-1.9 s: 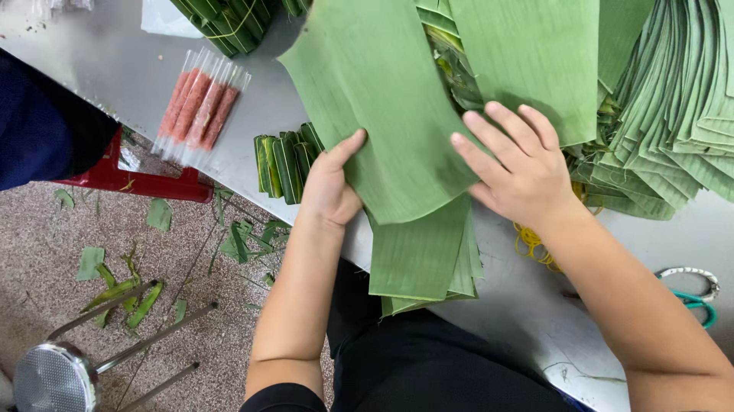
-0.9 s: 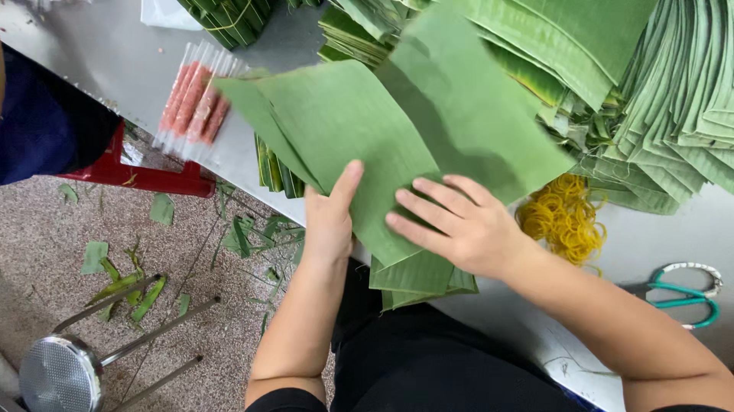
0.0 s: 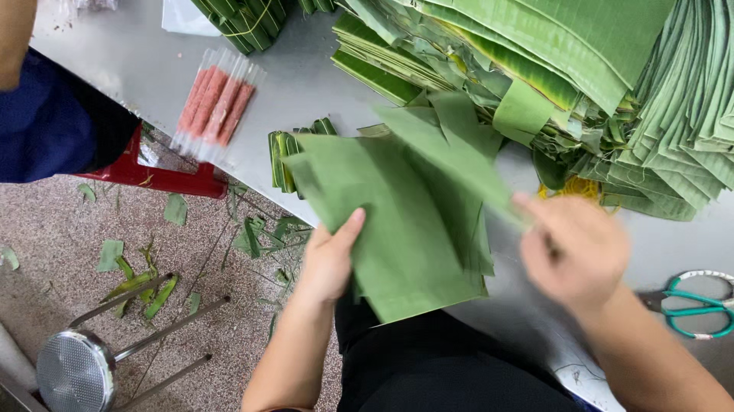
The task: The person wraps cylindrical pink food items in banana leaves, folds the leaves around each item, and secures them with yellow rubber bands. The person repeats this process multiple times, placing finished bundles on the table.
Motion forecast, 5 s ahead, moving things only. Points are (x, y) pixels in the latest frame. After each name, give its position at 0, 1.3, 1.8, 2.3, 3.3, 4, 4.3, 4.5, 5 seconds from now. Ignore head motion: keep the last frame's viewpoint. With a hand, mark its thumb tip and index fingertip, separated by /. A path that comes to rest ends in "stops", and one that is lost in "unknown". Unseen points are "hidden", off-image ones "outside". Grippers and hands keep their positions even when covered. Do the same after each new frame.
banana leaf wrapper: (384, 223) (350, 167) (332, 201) (353, 222) (381, 217) (479, 286) (443, 280) (449, 309) (463, 269)
pale banana leaf sheet: (453, 154) (422, 198) stops
left hand: (357, 210)/(364, 196) (384, 196)/(377, 187) (363, 233)/(364, 209) (366, 232)/(368, 202) (365, 194)/(388, 184) (463, 283)/(481, 268) (415, 230)/(453, 232) (463, 280)/(476, 261) (459, 300)/(455, 253)
right hand: (518, 224)/(505, 201) (562, 192)/(536, 185) (529, 183)/(505, 181) (435, 213)/(459, 161) (540, 279)/(532, 219) (504, 230)/(492, 192) (452, 340)/(431, 292) (465, 299)/(467, 262) (489, 246)/(478, 231)

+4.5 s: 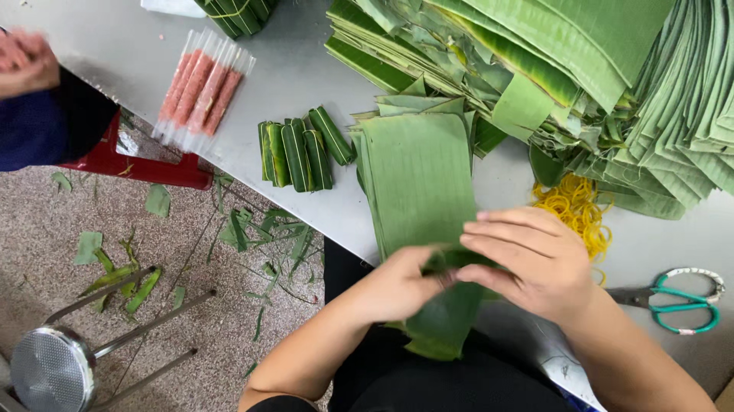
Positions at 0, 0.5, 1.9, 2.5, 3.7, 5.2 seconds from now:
banana leaf wrapper: (445, 303) (459, 263) (432, 207) (427, 211) (430, 196) (437, 224)
pale banana leaf sheet: (420, 183) (420, 183) (420, 183) (420, 183) (420, 183) (429, 155)
bunch of pink sausages in plastic sleeves: (200, 92) (200, 92) (287, 109) (280, 124) stops
left hand: (459, 275)/(472, 255) (455, 294)/(451, 248) (295, 127)/(280, 111) (379, 223)/(381, 204) (418, 236)/(419, 214) (430, 249)/(431, 220)
right hand: (462, 294)/(464, 257) (486, 241)/(475, 226) (428, 262)/(408, 236) (436, 255)/(424, 221) (443, 235)/(440, 213) (450, 256)/(446, 225)

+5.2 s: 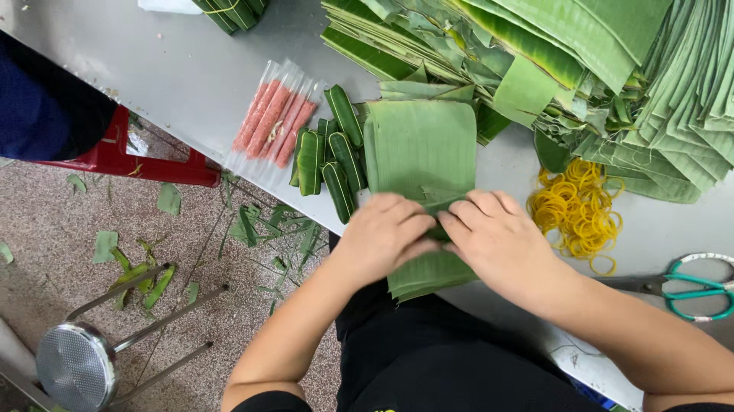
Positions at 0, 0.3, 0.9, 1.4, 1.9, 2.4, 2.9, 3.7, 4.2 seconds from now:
banana leaf wrapper: (436, 217) (438, 219) (426, 181) (419, 148) (411, 170) (421, 240) (456, 246) (443, 254) (446, 272)
pale banana leaf sheet: (422, 149) (426, 154) (421, 136) (418, 119) hidden hidden hidden hidden hidden
left hand: (430, 243)/(430, 214) (429, 232)/(423, 215) (421, 192)/(417, 172) (415, 158)/(411, 128) (420, 184)/(396, 145) (426, 251)/(435, 215) (454, 273)/(436, 194) (457, 301)/(441, 212) (435, 295)/(468, 244)
right hand: (450, 250)/(445, 218) (448, 233)/(442, 211) (435, 201)/(434, 173) (433, 168)/(429, 134) (440, 188)/(434, 145) (450, 279)/(443, 219) (461, 301)/(476, 224) (448, 301)/(442, 240) (446, 292)/(440, 281)

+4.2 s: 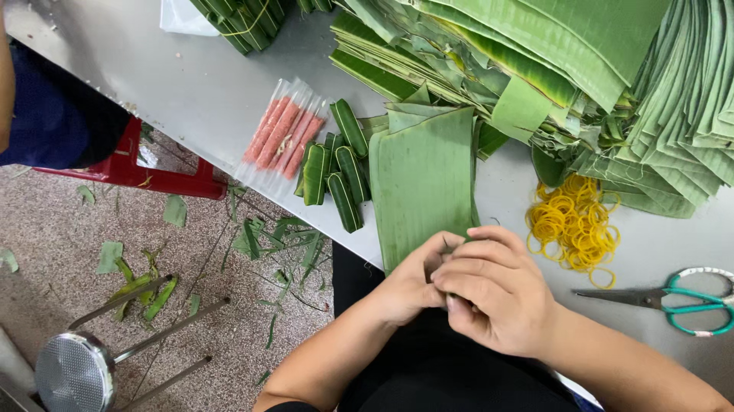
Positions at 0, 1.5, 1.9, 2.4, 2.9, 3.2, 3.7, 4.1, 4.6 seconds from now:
banana leaf wrapper: (450, 275) (477, 285) (478, 292) (446, 278) (462, 273) (433, 272) (428, 248) (384, 235) (435, 251)
yellow rubber band: (601, 277) (601, 277) (601, 277) (601, 277) (552, 266) (463, 244) (428, 271) (433, 264) (453, 261)
left hand: (439, 297)/(471, 250) (469, 314)/(477, 253) (464, 317)/(481, 257) (457, 318)/(440, 223) (461, 330)/(459, 225) (425, 325)/(442, 217) (426, 294)/(416, 203) (411, 275)/(373, 190) (457, 294)/(415, 204)
right hand: (449, 294)/(443, 283) (485, 252)/(469, 244) (485, 266)/(483, 264) (614, 265)/(625, 259) (564, 268)/(566, 254) (471, 250)/(469, 246) (451, 309)/(453, 305) (517, 330)/(476, 328) (462, 287)/(440, 259)

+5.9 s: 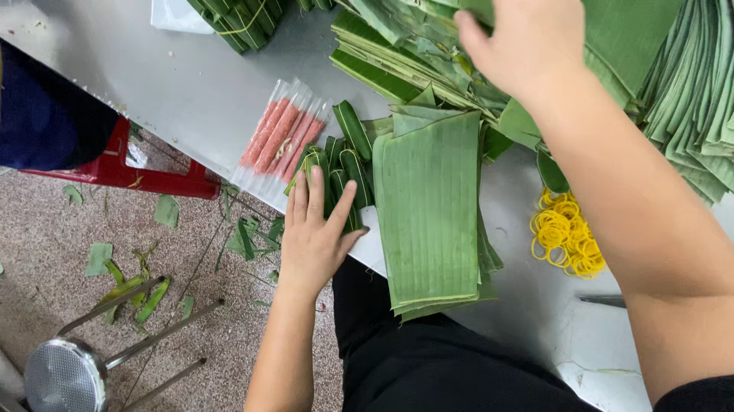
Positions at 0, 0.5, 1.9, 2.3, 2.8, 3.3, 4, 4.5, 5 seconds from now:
dark green banana leaves: hidden hidden (359, 158) (425, 162) (419, 280) (416, 211) (394, 149) (387, 173) (376, 174)
left hand: (364, 231)/(352, 182) (318, 165)/(337, 121) (361, 206)/(358, 185) (409, 217)/(422, 204) (414, 236)/(427, 208) (390, 223)/(400, 210) (384, 181)/(416, 165) (402, 197)/(439, 189) (394, 208)/(406, 180)

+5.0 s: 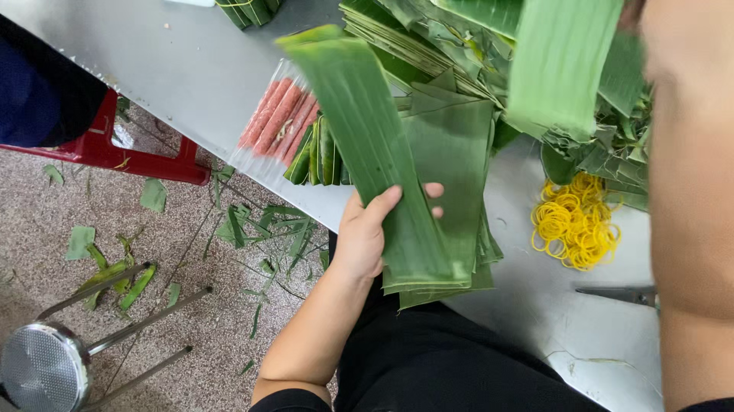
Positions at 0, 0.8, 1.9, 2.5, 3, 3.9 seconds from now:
dark green banana leaves: (378, 160) (445, 281) (443, 205) (440, 204) (445, 210) (443, 199)
pale banana leaf strip: (560, 63) (591, 25) (591, 25) (591, 25) hidden hidden
pink sausage in plastic sleeve: hidden hidden hidden (315, 174) (430, 240) hidden
left hand: (397, 194)/(409, 166) (458, 261)/(459, 251) (287, 152)/(275, 142) (342, 199)/(332, 163) (394, 234)/(405, 232) (436, 231)/(435, 212)
right hand: (592, 4)/outside (459, 279)/(466, 243) (441, 266)/(418, 244) (427, 261)/(418, 226) (463, 243)/(465, 259) (452, 240)/(451, 220)

